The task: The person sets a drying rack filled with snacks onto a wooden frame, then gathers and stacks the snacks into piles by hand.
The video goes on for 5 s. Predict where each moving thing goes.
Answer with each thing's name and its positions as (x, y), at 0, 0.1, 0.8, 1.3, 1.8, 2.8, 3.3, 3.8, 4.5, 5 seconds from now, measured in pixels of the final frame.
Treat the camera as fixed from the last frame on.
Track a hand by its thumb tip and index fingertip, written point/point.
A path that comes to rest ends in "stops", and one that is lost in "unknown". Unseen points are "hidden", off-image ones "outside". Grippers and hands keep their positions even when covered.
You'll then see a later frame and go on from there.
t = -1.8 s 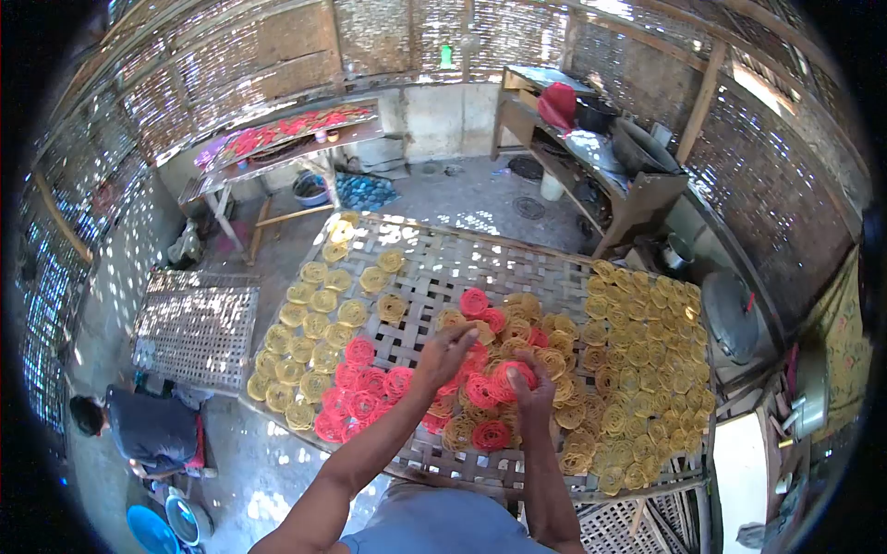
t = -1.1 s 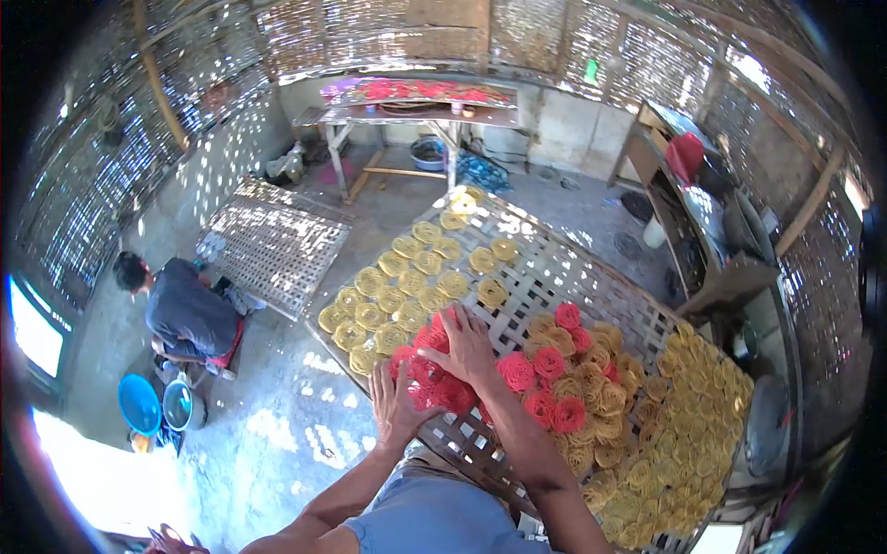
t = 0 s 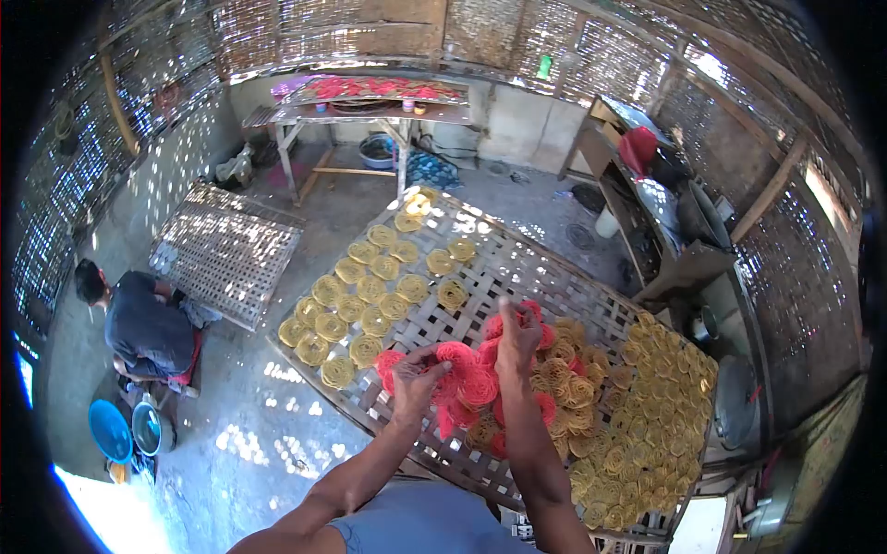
bunch of red coiled crackers: (466, 377) (471, 375) (497, 381) (511, 369) (478, 369) (473, 363) stops
handful of yellow coiled crackers: (388, 270) (388, 270) (388, 270) (388, 270) (388, 270) (405, 286) (440, 334) stops
small stack of yellow coiled crackers: (414, 208) (414, 208) (414, 208) (414, 208) (414, 208) (414, 208) (414, 208) (420, 201) stops
left hand: (447, 366)/(442, 346) (447, 360)/(444, 343) (452, 347)/(451, 350) (495, 398)/(495, 378) (408, 313)/(401, 281) (410, 289)/(408, 259) (451, 316)/(457, 287) (423, 217)/(412, 185) (431, 207)/(430, 189) (442, 200)/(431, 185)
right hand: (508, 300)/(506, 309) (539, 300)/(532, 310) (521, 373)/(525, 361) (555, 318)/(539, 324) (487, 357)/(515, 342) (471, 368)/(499, 352) stops

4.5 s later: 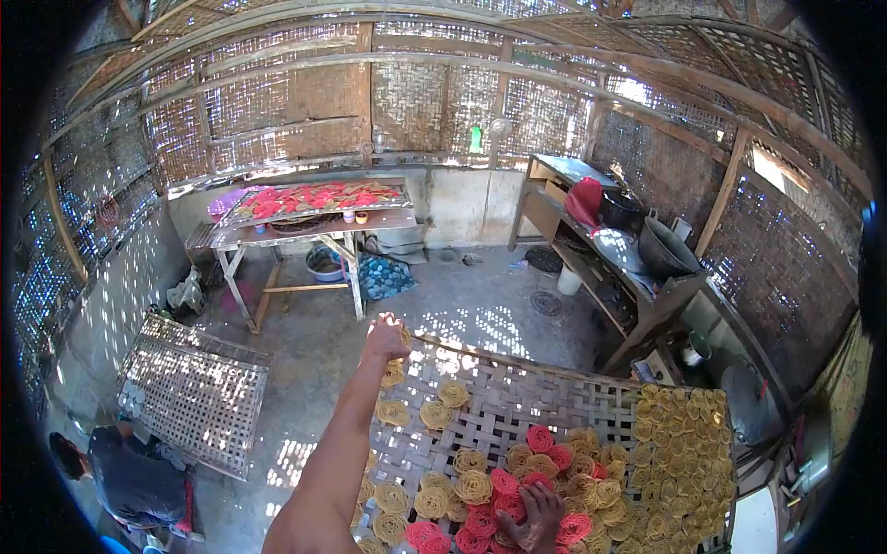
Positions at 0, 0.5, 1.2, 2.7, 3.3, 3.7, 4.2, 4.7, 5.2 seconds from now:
small stack of yellow coiled crackers: (396, 334) (397, 339) (395, 382) (398, 409) hidden hidden hidden hidden hidden
large bunch of yellow coiled crackers: (384, 510) (384, 510) (384, 510) (384, 510) (384, 510) (323, 512) (323, 508) (361, 500) (363, 499)
left hand: (405, 350)/(399, 328) (415, 338)/(400, 324) (415, 366)/(401, 360) (405, 412)/(387, 398) (351, 453)/(333, 421) (325, 518)/(296, 501) (322, 517)/(303, 508) (355, 509)/(330, 494) (361, 511)/(336, 487)
right hand: (502, 514)/(524, 488) (503, 514)/(523, 488) (498, 514)/(523, 492) (500, 513)/(524, 491) (502, 512)/(526, 488) (350, 485)/(357, 457) (329, 478)/(337, 460) (374, 480)/(378, 472) (363, 490)/(362, 475)

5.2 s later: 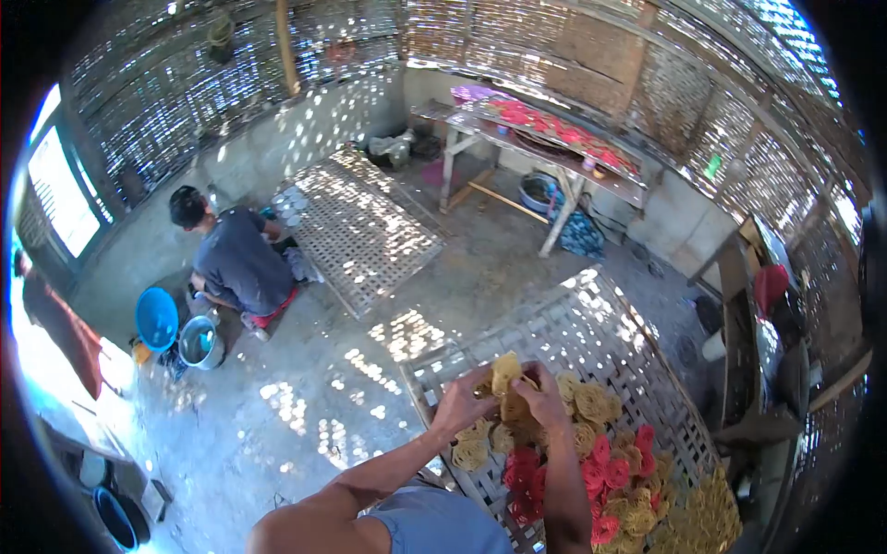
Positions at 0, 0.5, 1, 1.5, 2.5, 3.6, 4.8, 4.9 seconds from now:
large bunch of yellow coiled crackers: (507, 388) (521, 393) (554, 395) (571, 400) (588, 414) (588, 414) hidden hidden
heap of red and yellow coiled crackers: hidden hidden hidden hidden (594, 467) (592, 466) (603, 449) (602, 448)
left hand: (495, 397)/(489, 365) (502, 397)/(505, 363) (513, 392)/(514, 369) (537, 414)/(541, 398) (490, 447)/(499, 417) (531, 408)/(532, 371) (514, 495)/(556, 451) (515, 495)/(563, 457)
right hand: (513, 381)/(518, 368) (526, 380)/(531, 372) (588, 379)/(588, 367) (598, 390)/(594, 385) (503, 451)/(527, 419) (633, 508)/(656, 520) (516, 505)/(560, 483) (511, 503)/(560, 483)

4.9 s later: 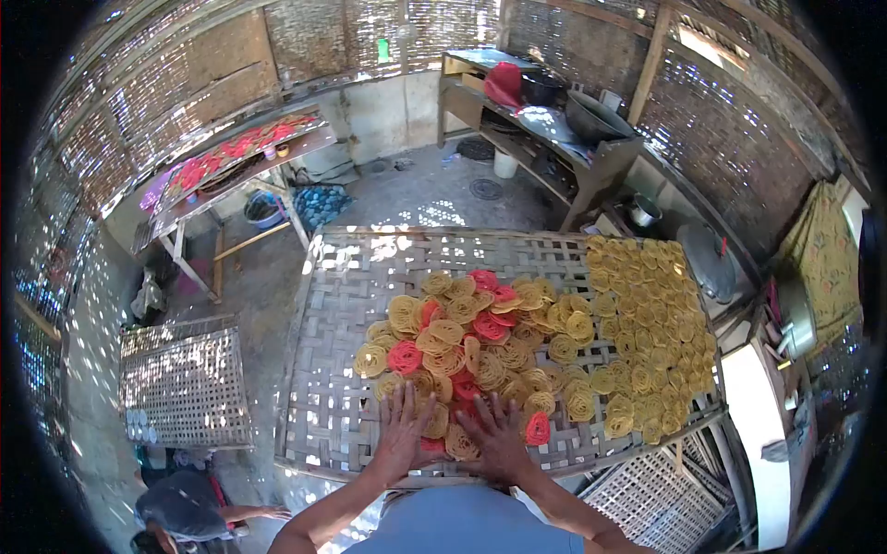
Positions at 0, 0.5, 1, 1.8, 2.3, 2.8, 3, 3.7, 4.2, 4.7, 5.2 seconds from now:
heap of red and yellow coiled crackers: (455, 355) (484, 338) (491, 347) stops
bunch of golden coiled crackers: hidden (601, 401) (601, 401) (601, 401) (597, 389) (593, 380) (599, 384) (573, 373) (570, 382) (578, 397) (593, 390)
left hand: (446, 452)/(434, 395) (464, 381)/(465, 346) (533, 406)/(525, 356) (613, 388)/(603, 356) (621, 398)/(619, 366) (632, 397)/(625, 358) (637, 381)/(632, 360) (607, 364)/(600, 359) (599, 366)/(592, 363) (604, 422)/(603, 388) (609, 402)/(605, 391)
right hand: (452, 459)/(460, 410) (523, 380)/(534, 359) (599, 420)/(627, 388) (596, 417)/(598, 395) (627, 366)/(636, 351) (632, 353)/(640, 352) (651, 338)/(653, 350) (632, 335)/(627, 339) (613, 354)/(605, 352) (616, 410)/(625, 378) (631, 397)/(635, 378)

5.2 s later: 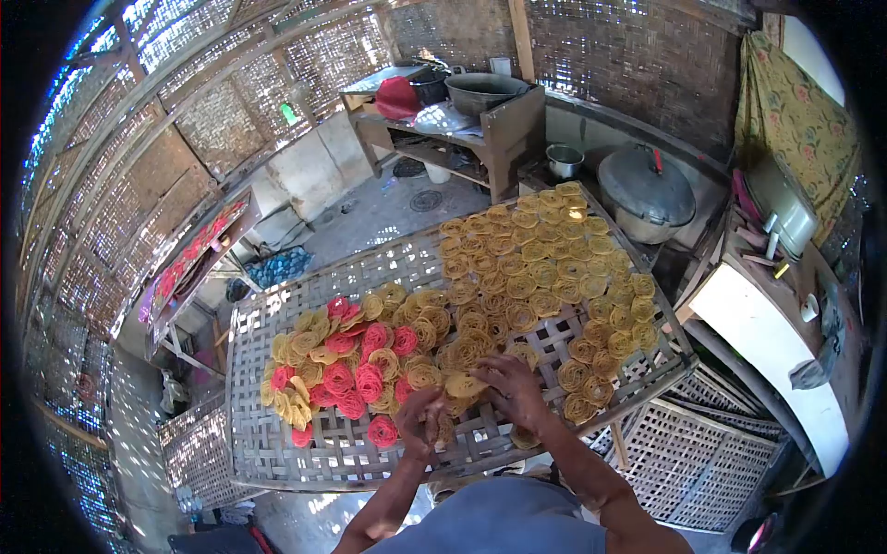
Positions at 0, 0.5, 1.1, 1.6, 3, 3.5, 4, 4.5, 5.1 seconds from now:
bunch of golden coiled crackers: (464, 386) (451, 358) (434, 373) (461, 386) (459, 378) (450, 379) (450, 379) hidden hidden
handful of golden coiled crackers: (586, 374) (586, 374) (586, 374) (586, 374) (586, 374) (589, 369) (590, 360) (587, 327) (564, 356)
left hand: (440, 402)/(437, 390) (422, 367)/(412, 360) (429, 387)/(409, 365) (468, 419)/(456, 388) (463, 400)/(432, 368) (538, 449)/(539, 417) (495, 414)/(496, 403) (463, 387)/(444, 361) (460, 396)/(441, 370)
right hand: (483, 391)/(475, 371) (471, 342)/(470, 341) (460, 357)/(468, 333) (488, 388)/(504, 355) (495, 381)/(511, 350) (553, 381)/(598, 342) (565, 374)/(584, 353) (572, 339)/(575, 328) (548, 355)/(572, 332)

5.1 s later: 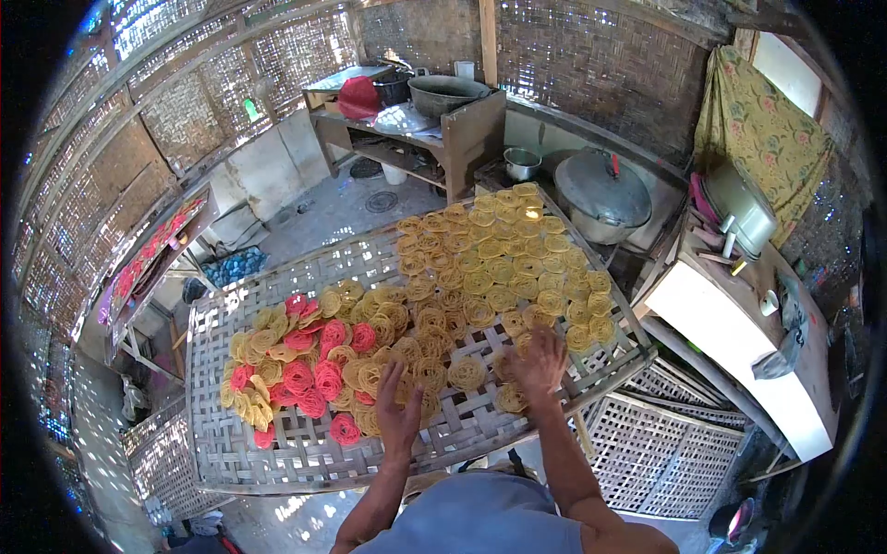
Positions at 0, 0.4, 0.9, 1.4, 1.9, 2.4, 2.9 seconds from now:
handful of golden coiled crackers: (523, 349) (508, 353) (443, 358) (441, 362) (425, 368) stops
left hand: (421, 390)/(402, 364) (443, 386)/(424, 358) (448, 377)/(438, 365) (429, 385)/(431, 374) (417, 365)/(417, 356) (402, 373)/(370, 350) (420, 387)/(387, 356)
right hand: (507, 348)/(530, 325) (511, 346)/(524, 327) (456, 357)/(460, 344) (457, 357)/(453, 352) (440, 377)/(438, 371) (455, 363)/(471, 337) (526, 325)/(530, 309)

